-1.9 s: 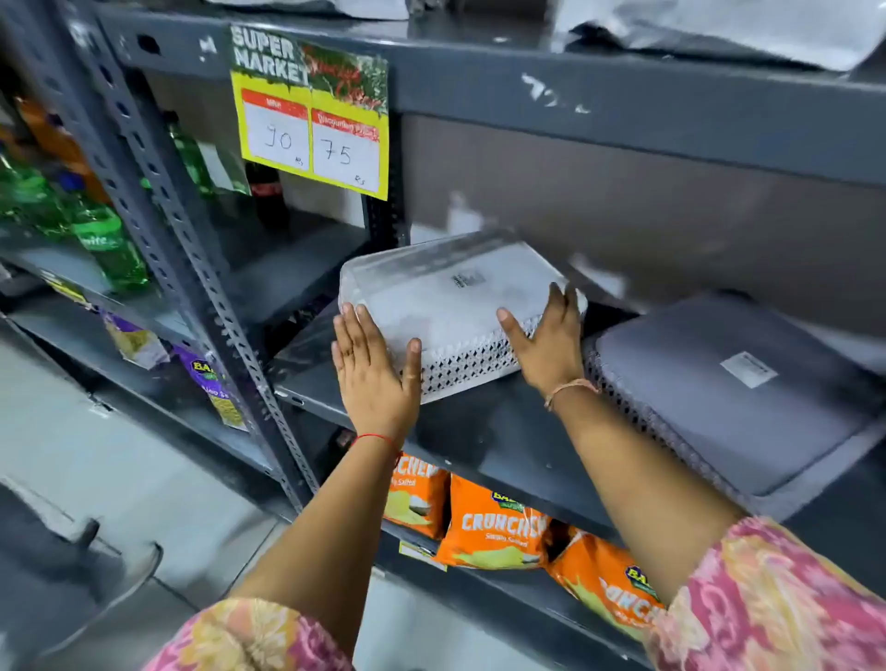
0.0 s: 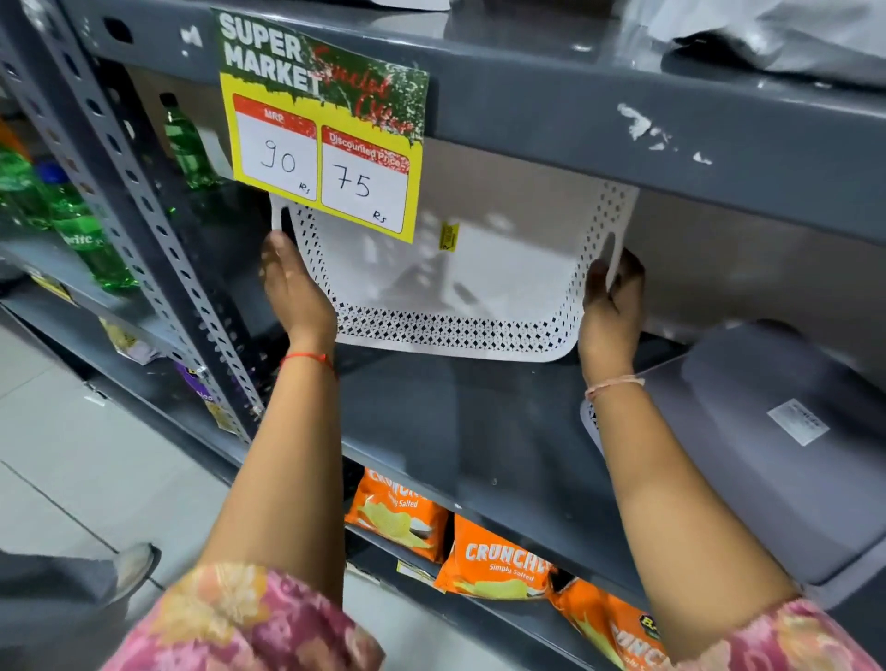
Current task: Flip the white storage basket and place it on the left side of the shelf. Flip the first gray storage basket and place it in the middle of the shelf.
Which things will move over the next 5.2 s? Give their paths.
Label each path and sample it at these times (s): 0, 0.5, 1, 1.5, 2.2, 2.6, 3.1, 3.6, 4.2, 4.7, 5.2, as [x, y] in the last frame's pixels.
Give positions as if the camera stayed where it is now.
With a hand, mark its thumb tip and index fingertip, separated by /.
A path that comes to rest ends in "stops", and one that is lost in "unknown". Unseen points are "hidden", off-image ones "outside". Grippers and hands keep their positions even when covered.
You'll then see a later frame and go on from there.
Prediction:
white perforated storage basket: [446, 249] [446, 333] [449, 332] [452, 340] [458, 334] stops
gray perforated storage basket: [768, 450] [768, 450] [768, 450] [768, 450] [745, 465] [727, 450] [743, 437] [808, 395] [781, 414] [728, 444] [750, 456]
right hand: [597, 261]/[607, 247] [564, 341]/[559, 340] [561, 351]/[556, 343] [569, 359]/[568, 348] [813, 400]/[839, 383] outside outside outside outside outside outside

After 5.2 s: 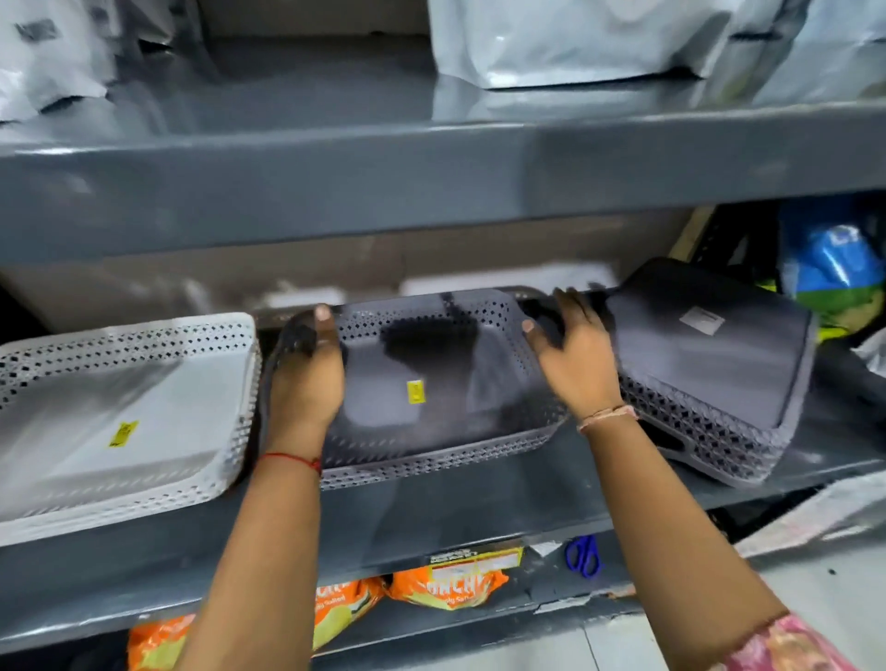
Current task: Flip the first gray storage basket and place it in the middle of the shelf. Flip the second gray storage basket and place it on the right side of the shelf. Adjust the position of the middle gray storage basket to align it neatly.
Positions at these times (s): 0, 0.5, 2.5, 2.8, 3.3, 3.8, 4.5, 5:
gray perforated storage basket: [418, 387] [394, 392] [394, 392] [394, 392] [394, 392] [394, 392] [401, 385] [414, 385]
gray perforated storage basket: [706, 362] [669, 365] [694, 295] [688, 294] [662, 347] [694, 345] [698, 346] [670, 351]
left hand: [324, 307]/[322, 335] [688, 365]/[606, 346] [561, 317]/[552, 321] [559, 284]/[581, 280] [557, 278]/[580, 298] [599, 306]/[582, 332] [425, 347]/[383, 318] [339, 355]/[293, 331]
right hand: [530, 323]/[557, 292] [736, 321]/[736, 304] outside outside/[885, 234] [763, 274]/[752, 293] [690, 306]/[706, 271] [544, 333]/[572, 305] [520, 341]/[537, 298]

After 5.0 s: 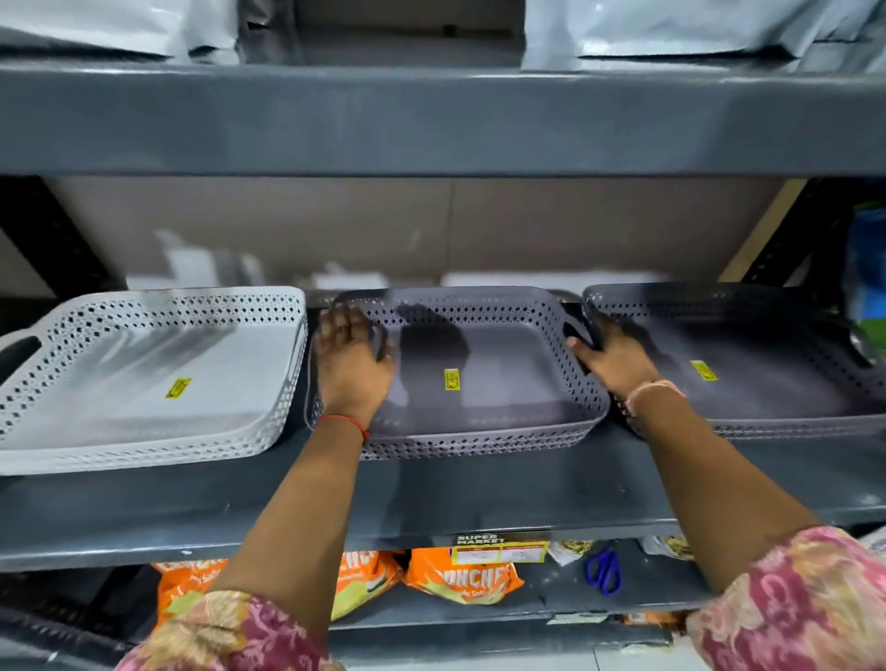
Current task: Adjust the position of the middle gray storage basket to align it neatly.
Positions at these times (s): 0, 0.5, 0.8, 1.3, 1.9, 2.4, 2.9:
white perforated storage basket: [155, 380] [171, 380] [175, 381] [188, 356] [164, 398] [151, 416] [153, 415]
gray perforated storage basket: [454, 374] [460, 374] [461, 371] [459, 350] [468, 393] [468, 403] [481, 398]
gray perforated storage basket: [727, 362] [725, 360] [723, 357] [698, 343] [743, 387] [752, 397] [778, 390]
left hand: [390, 332]/[348, 306] [317, 360]/[317, 361] [321, 351]/[324, 352] [326, 332]/[335, 344] [323, 373]/[320, 365] [311, 389]/[316, 388] [326, 383]/[333, 381]
right hand: [567, 339]/[588, 299] [583, 344]/[580, 327] [583, 344]/[580, 328] [575, 326]/[570, 318] [597, 371]/[596, 356] [607, 382]/[608, 372] [626, 373]/[626, 336]

